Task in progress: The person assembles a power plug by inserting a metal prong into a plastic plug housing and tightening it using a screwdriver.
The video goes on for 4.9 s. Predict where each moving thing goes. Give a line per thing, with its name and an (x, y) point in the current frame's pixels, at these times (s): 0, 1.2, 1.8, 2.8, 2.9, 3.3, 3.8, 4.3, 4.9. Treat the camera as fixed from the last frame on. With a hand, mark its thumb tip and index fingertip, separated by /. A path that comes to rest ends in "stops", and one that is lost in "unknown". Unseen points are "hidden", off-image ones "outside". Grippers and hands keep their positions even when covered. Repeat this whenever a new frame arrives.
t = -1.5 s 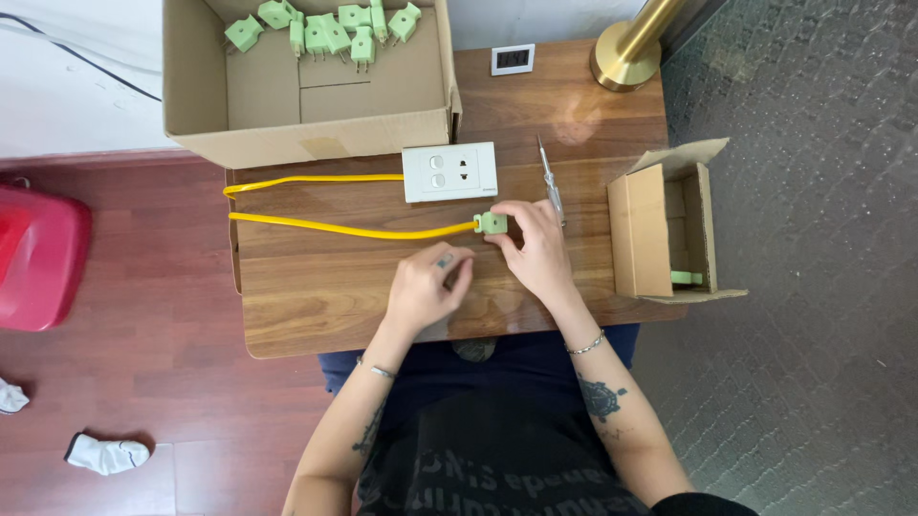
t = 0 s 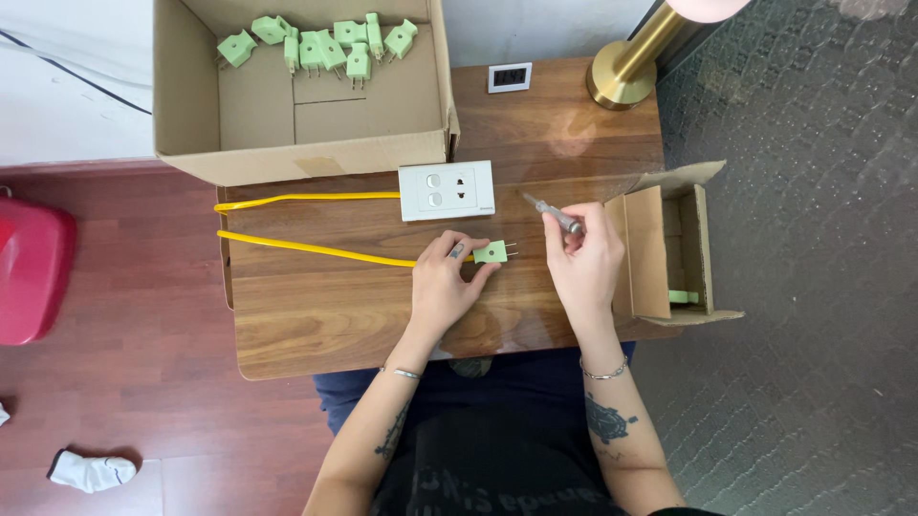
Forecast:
clear-handled tester screwdriver: (554, 214) (509, 231) (511, 235) (503, 246) stops
right hand: (546, 217)/(566, 219) (493, 232)/(508, 223) (493, 237)/(504, 231) (491, 252)/(496, 246) (499, 251)/(495, 255) (482, 266)/(494, 244) (503, 245)/(487, 231) (496, 249)/(486, 247) (493, 250)/(497, 239)

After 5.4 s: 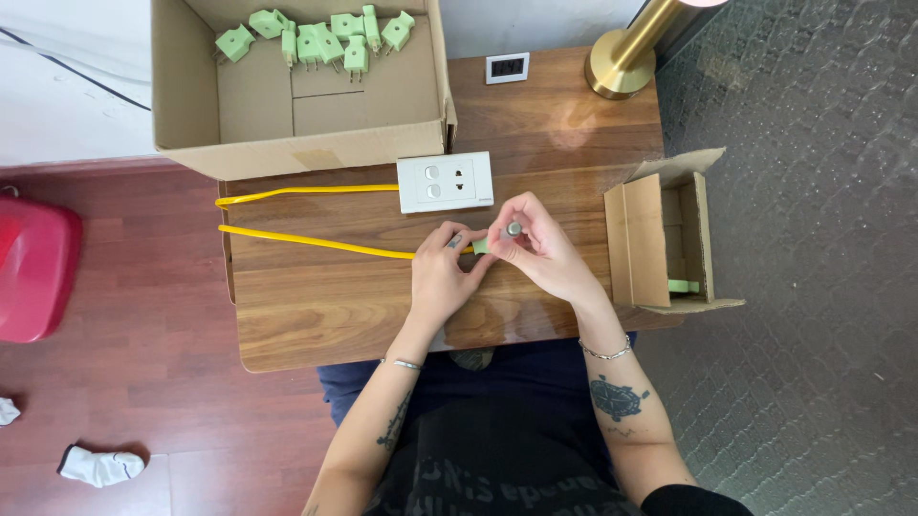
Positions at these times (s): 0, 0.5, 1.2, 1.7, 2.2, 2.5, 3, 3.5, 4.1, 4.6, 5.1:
clear-handled tester screwdriver: (512, 229) (502, 224) (501, 223) (499, 233) (504, 223) (505, 231) (497, 225) (504, 226) (505, 228) (569, 200) (549, 178)
right hand: (490, 245)/(496, 223) (503, 227)/(480, 219) (504, 227)/(480, 220) (487, 241)/(491, 226) (494, 236)/(489, 210) (492, 238)/(499, 224) (488, 243)/(485, 206) (503, 231)/(488, 219) (498, 234)/(499, 217) (571, 201)/(584, 197) (557, 207)/(561, 205)

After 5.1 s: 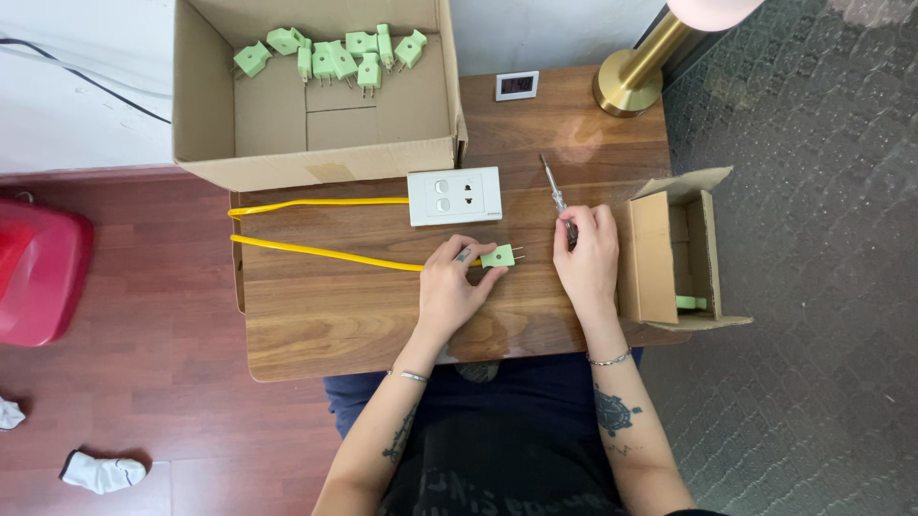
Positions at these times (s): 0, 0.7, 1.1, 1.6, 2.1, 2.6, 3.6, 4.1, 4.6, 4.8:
green plug cover: (498, 257) (498, 257) (497, 253) (497, 274) (500, 266) (497, 267) (513, 242) stops
left hand: (503, 267)/(494, 249) (498, 271)/(494, 248) (496, 270)/(494, 246) (493, 290)/(492, 267) (493, 283)/(494, 257) (470, 275)/(476, 268) stops
right hand: (564, 223)/(567, 221) (532, 250)/(528, 244) (533, 248)/(530, 241) (532, 250)/(528, 243) (502, 275)/(502, 255) (502, 277)/(502, 257) (514, 255)/(520, 231) (526, 248)/(519, 229) (523, 249)/(512, 240) (523, 248)/(513, 238)

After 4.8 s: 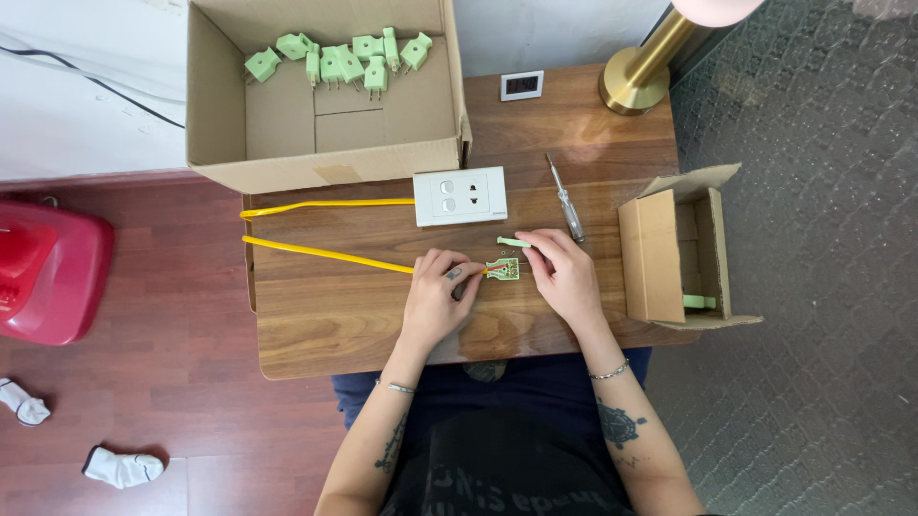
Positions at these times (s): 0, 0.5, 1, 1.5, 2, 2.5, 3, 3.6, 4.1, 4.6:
metal plug prong: (519, 262) (519, 262) (520, 263) (518, 263) (518, 262) (525, 249) stops
metal plug prong: (519, 272) (519, 272) (520, 272) (519, 273) (518, 272) (518, 272) (518, 273) (519, 272) (520, 266) (526, 253)
right hand: (528, 247)/(518, 237) (531, 244)/(524, 237) (535, 242)/(529, 238) (534, 250)/(528, 246) (526, 263)/(524, 262) (537, 253)/(537, 254) (535, 254)/(538, 252) (524, 276)/(525, 274) (529, 268)/(530, 269) (536, 258)/(536, 258)

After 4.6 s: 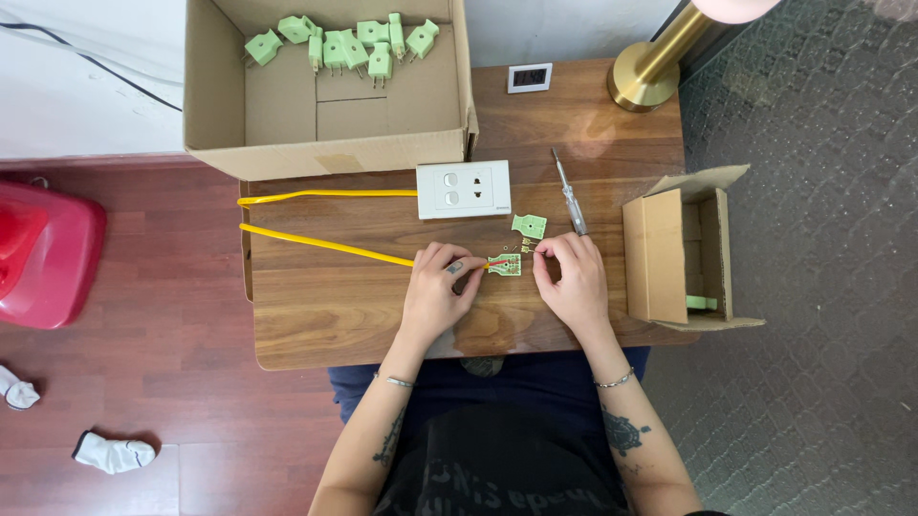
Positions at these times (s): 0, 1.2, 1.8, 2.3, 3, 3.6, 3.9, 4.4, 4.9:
metal plug prong: (529, 249) hidden hidden hidden hidden (529, 248) (528, 249) (524, 256) (516, 269)
left hand: (479, 271)/(484, 267) (456, 265)/(458, 262) (448, 236)/(447, 231) (445, 242)/(444, 232) (502, 278)/(502, 256) stops
right hand: (539, 254)/(539, 254) (514, 275)/(518, 257) (514, 275)/(517, 257) (514, 273)/(517, 257) (514, 274)/(516, 256) (538, 252)/(538, 251) (537, 253)/(537, 253) (533, 258)/(533, 259) (523, 270)/(523, 269)

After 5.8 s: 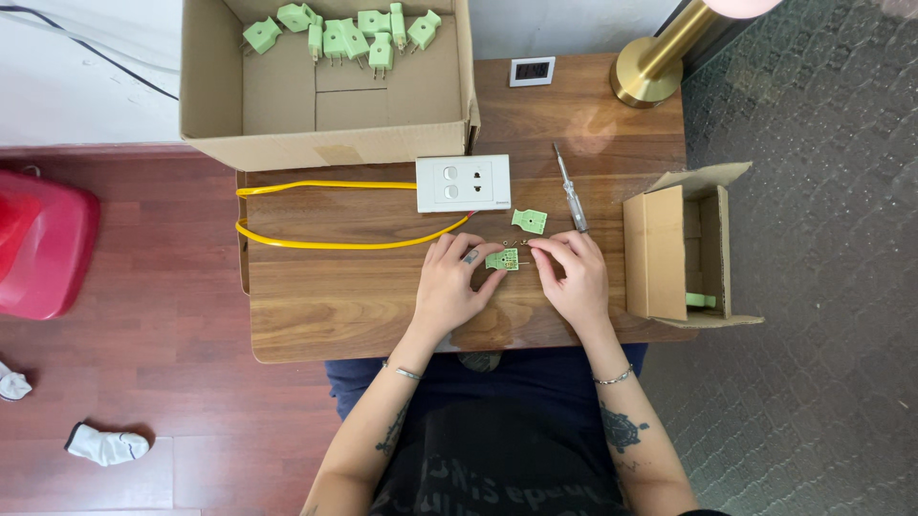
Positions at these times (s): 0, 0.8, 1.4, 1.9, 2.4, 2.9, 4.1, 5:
green plug cover: (529, 221) (529, 221) (529, 221) (529, 221) (530, 221) (530, 224) (538, 227) (506, 259)
right hand: (534, 249)/(530, 246) (543, 245)/(541, 245) (526, 255)/(527, 254) (521, 259)/(520, 256) (550, 236)/(543, 227) (534, 238)/(540, 225) (534, 237)/(547, 217) (510, 269)/(510, 247)

